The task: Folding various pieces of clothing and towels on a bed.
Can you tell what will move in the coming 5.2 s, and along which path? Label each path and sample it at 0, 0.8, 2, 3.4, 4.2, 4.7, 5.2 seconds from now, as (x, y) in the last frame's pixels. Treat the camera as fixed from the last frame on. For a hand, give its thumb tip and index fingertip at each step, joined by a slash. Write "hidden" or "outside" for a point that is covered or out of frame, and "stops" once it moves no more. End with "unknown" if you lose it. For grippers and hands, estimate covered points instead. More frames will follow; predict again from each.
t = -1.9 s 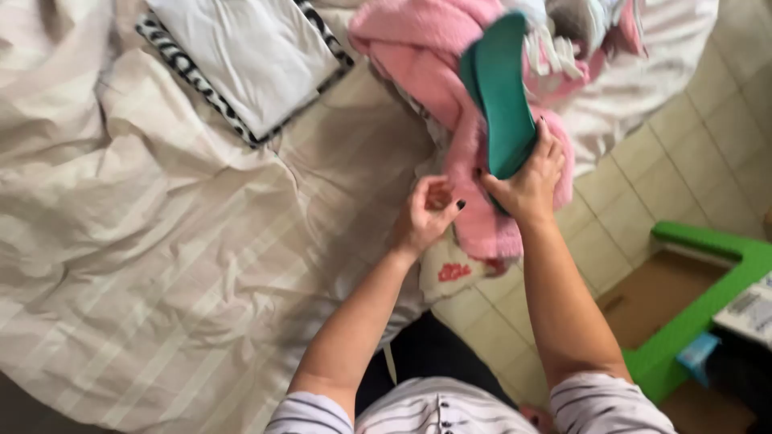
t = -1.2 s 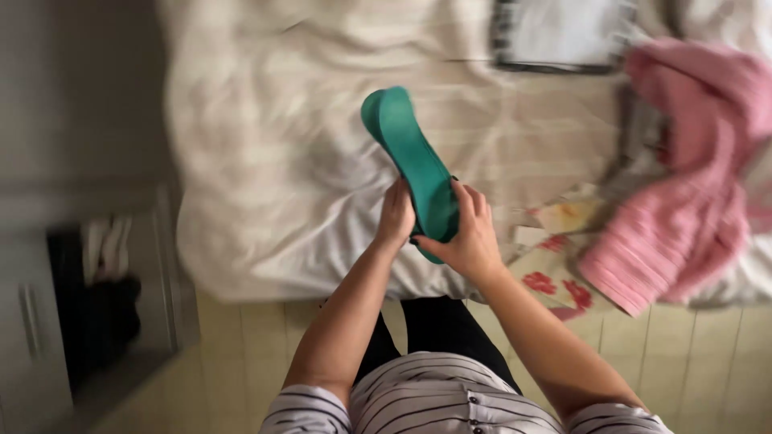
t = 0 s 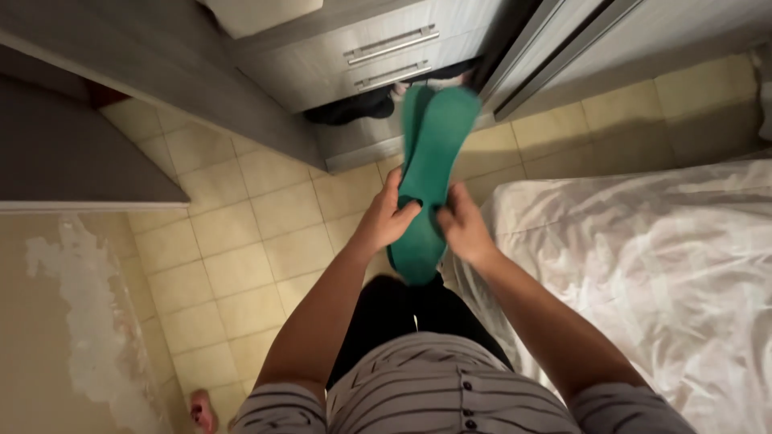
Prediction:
pair of green insoles: (429, 178) (424, 72) outside stops
left hand: (419, 207)/(410, 165) (370, 122)/(358, 104) outside outside outside outside outside
right hand: (437, 214)/(433, 195) (414, 110)/(427, 90) outside outside outside outside outside

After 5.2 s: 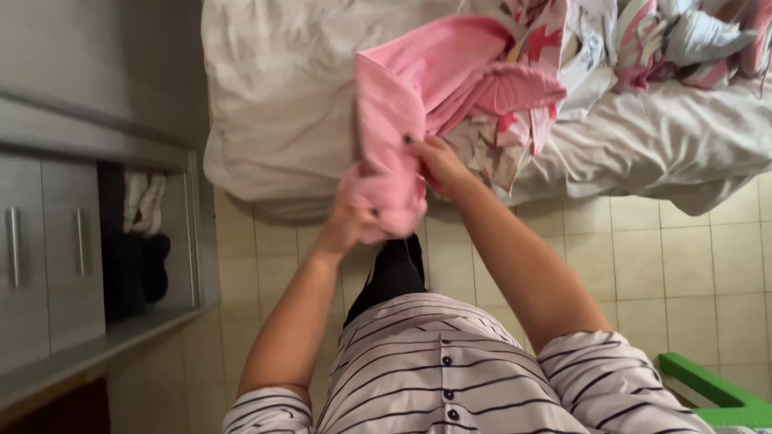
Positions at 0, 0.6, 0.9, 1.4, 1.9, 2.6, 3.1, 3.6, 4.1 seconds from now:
pink towel: (404, 115) (378, 332) (340, 335) (363, 305) outside (482, 352) (396, 334) (327, 425) outside
left hand: (394, 219)/(379, 165) (338, 313)/(333, 314) (229, 270)/(223, 278) (280, 235)/(267, 231) (402, 284)/(398, 274) (369, 243)/(387, 227) (376, 203)/(384, 201) (377, 189)/(359, 183) (384, 271)/(393, 270)
right hand: (411, 147)/(417, 135) (406, 314)/(392, 288) (478, 246)/(474, 220) (491, 216)/(492, 194) (452, 293)/(409, 269) (644, 237)/(670, 242) (423, 271)/(447, 253) (412, 365)/(430, 284) (425, 290)/(423, 254)

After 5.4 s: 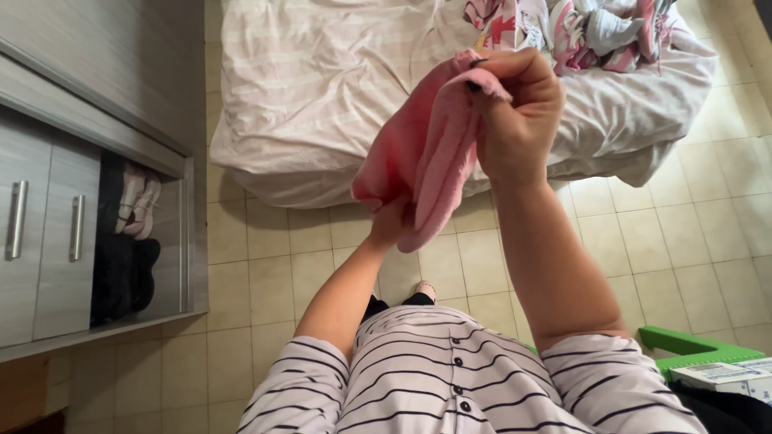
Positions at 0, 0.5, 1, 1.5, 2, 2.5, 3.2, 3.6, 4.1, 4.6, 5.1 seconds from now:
pink towel: (432, 145) (501, 149) (448, 187) (399, 177) (393, 178) (407, 165) (410, 185) (386, 127) outside (351, 105) (355, 119)
left hand: (405, 202)/(414, 195) (391, 246)/(377, 220) (262, 202)/(251, 201) (291, 137)/(285, 130) (328, 160)/(312, 148) (309, 151)/(309, 140) (337, 183)/(333, 172) (310, 117)/(309, 119) (277, 15)/(275, 7) (331, 175)/(320, 180) (321, 176)/(317, 182)
right hand: (478, 83)/(486, 81) outside/(659, 14) (629, 133)/(640, 144) (510, 135)/(513, 138) (464, 186)/(469, 172) (503, 137)/(508, 123) (494, 158)/(493, 157) (458, 91)/(462, 95) outside (405, 149)/(421, 140) (411, 144)/(415, 146)

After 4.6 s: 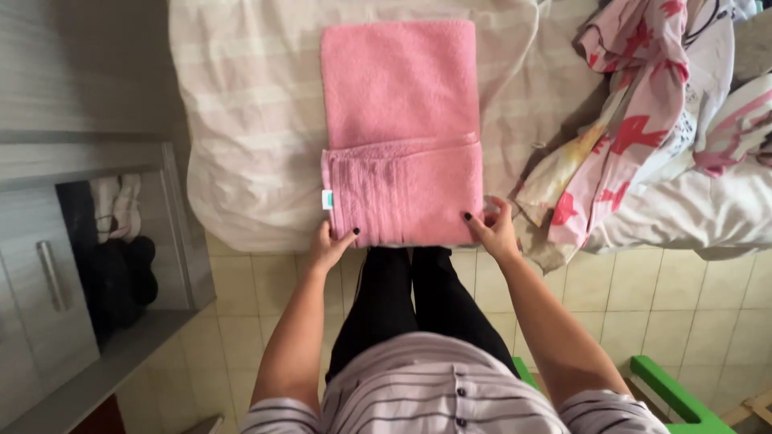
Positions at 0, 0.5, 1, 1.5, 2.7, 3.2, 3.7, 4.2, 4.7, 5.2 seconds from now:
pink towel: (402, 135) (404, 159) (405, 151) (405, 109) (393, 95) (393, 95) (393, 95) (353, 90) (312, 86) outside
folded white and leopard-print clothes: outside outside outside outside outside outside (469, 55) (394, 76) (393, 100) outside
left hand: (358, 234)/(342, 227) (344, 230)/(338, 231) (351, 193)/(360, 189) (346, 137)/(343, 140) (439, 129)/(416, 86) (465, 136)/(456, 100) (451, 98)/(437, 67) (346, 137)/(333, 111) (349, 135)/(319, 126) outside
right hand: (467, 217)/(493, 199) (478, 209)/(482, 211) (469, 197)/(452, 175) (483, 137)/(486, 158) (569, 18)/(560, 29) (600, 0)/(586, 16) (545, 160)/(538, 157) (462, 114)/(470, 95) (459, 120)/(467, 116) (521, 105)/(515, 105)

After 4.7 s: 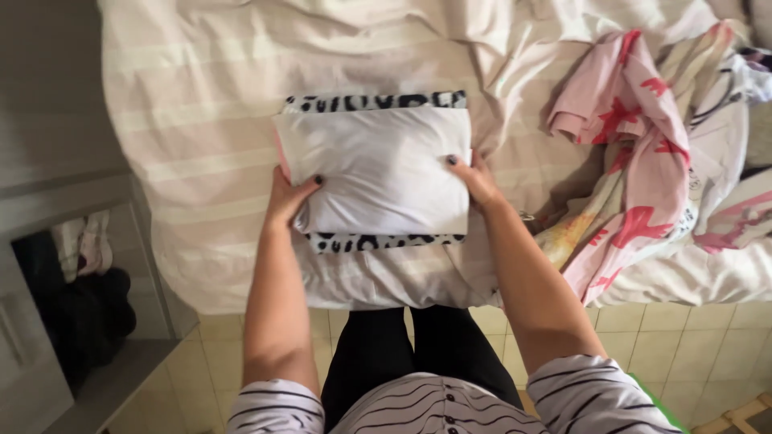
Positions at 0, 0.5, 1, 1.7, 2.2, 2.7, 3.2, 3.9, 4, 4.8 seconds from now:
pink towel: (281, 154) outside outside (627, 30) stops
folded white and leopard-print clothes: (376, 171) (494, 59) outside outside stops
cream floral towel: (577, 219) (577, 219) (577, 219) (570, 183) (645, 174) outside hidden (415, 131) (411, 140) (347, 184)
pink garment with red print: (637, 157) (637, 157) (637, 157) (637, 157) (731, 85) (627, 142) stops
left hand: (329, 182)/(296, 165) (422, 49)/outside unknown
right hand: (451, 159)/(460, 148) (520, 145)/(513, 140) outside (669, 45)/(690, 44) outside outside outside (699, 133)/(693, 117) (645, 163)/(632, 155) (415, 281)/(410, 280)

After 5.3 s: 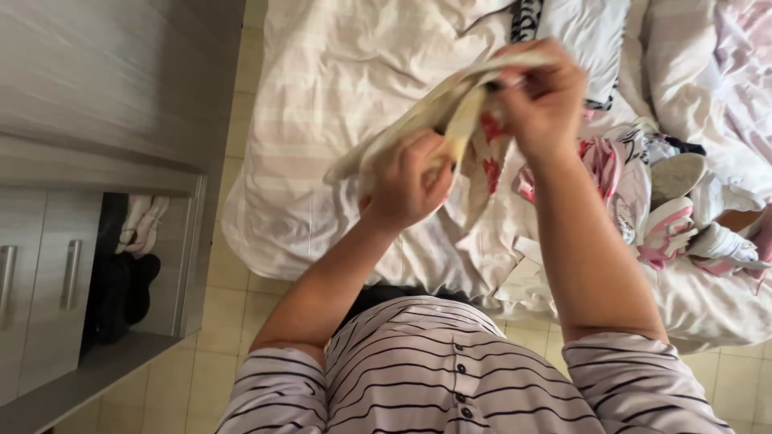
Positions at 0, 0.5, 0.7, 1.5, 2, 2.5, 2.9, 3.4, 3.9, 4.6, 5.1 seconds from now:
cream floral towel: (440, 127) (488, 125) (500, 116) (441, 161) (423, 162) (419, 177) (418, 181) (416, 199) (417, 202) (416, 217) (418, 201)
left hand: (441, 159)/(431, 138) (364, 103)/(361, 106) (357, 72)/(342, 69) (338, 66)/(343, 53) (356, 187)/(337, 177) (347, 222)/(341, 212) (339, 216)/(330, 212) (332, 255)/(327, 250) (333, 254)/(332, 251) (367, 303)/(364, 269) (432, 226)/(437, 217)
right hand: (500, 78)/(508, 69) (650, 70)/(671, 66) (669, 88)/(683, 81) (574, 86)/(578, 78) (482, 186)/(485, 166) (465, 231)/(476, 230) (453, 220)/(455, 217) (492, 245)/(491, 250) (464, 260)/(469, 268) (472, 305)/(478, 311) (512, 241)/(503, 233)

